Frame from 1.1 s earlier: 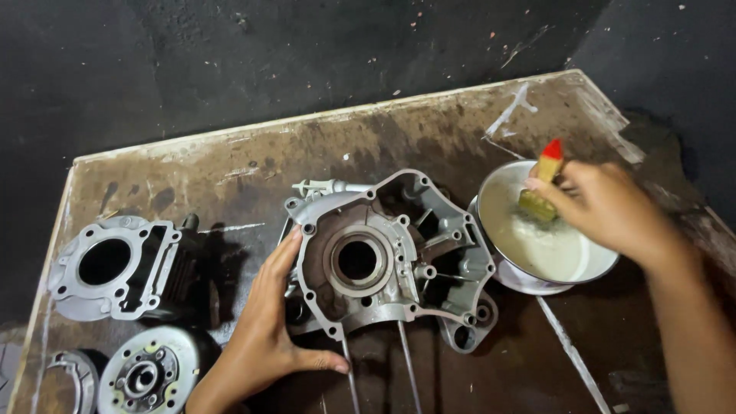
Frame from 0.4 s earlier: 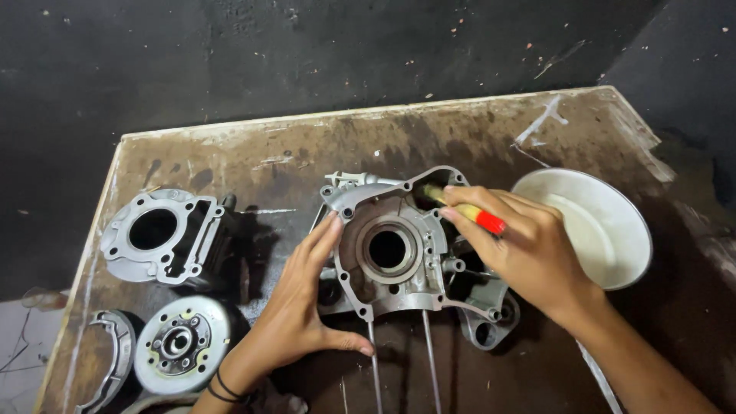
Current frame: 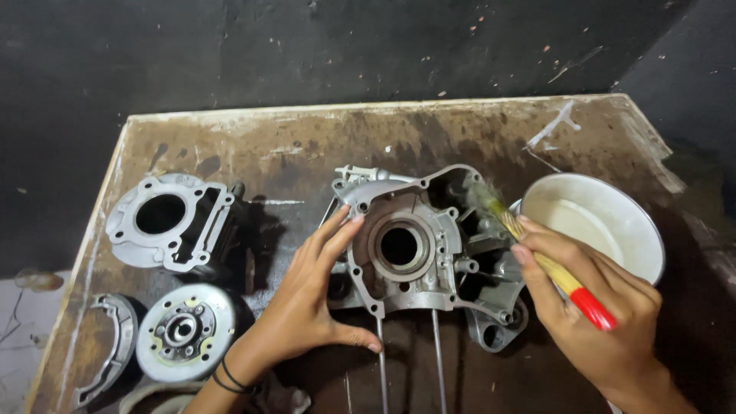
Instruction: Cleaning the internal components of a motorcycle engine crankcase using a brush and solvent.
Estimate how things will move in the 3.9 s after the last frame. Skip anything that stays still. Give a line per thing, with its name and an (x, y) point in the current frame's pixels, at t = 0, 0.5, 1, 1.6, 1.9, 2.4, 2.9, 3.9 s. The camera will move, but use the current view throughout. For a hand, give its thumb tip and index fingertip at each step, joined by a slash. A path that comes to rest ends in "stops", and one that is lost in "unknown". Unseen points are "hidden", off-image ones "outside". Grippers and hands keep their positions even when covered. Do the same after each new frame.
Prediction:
wooden brush with red-tipped handle: (538, 253) (512, 203) (530, 207) (533, 243) (564, 321) (595, 219) (477, 274) (528, 350)
left hand: (380, 352)/(357, 218) (376, 349)/(353, 217) (375, 347)/(353, 216) (375, 348)/(354, 215) (376, 348)/(353, 215) (377, 348)/(356, 215) (377, 350)/(343, 210) (368, 345)/(342, 236)
right hand: (513, 251)/(520, 230) (506, 225)/(501, 214) (514, 218)/(498, 211) (506, 250)/(502, 234) (579, 292)/(564, 268) (589, 232)/(597, 218) (454, 277)/(442, 253) (504, 361)/(489, 338)

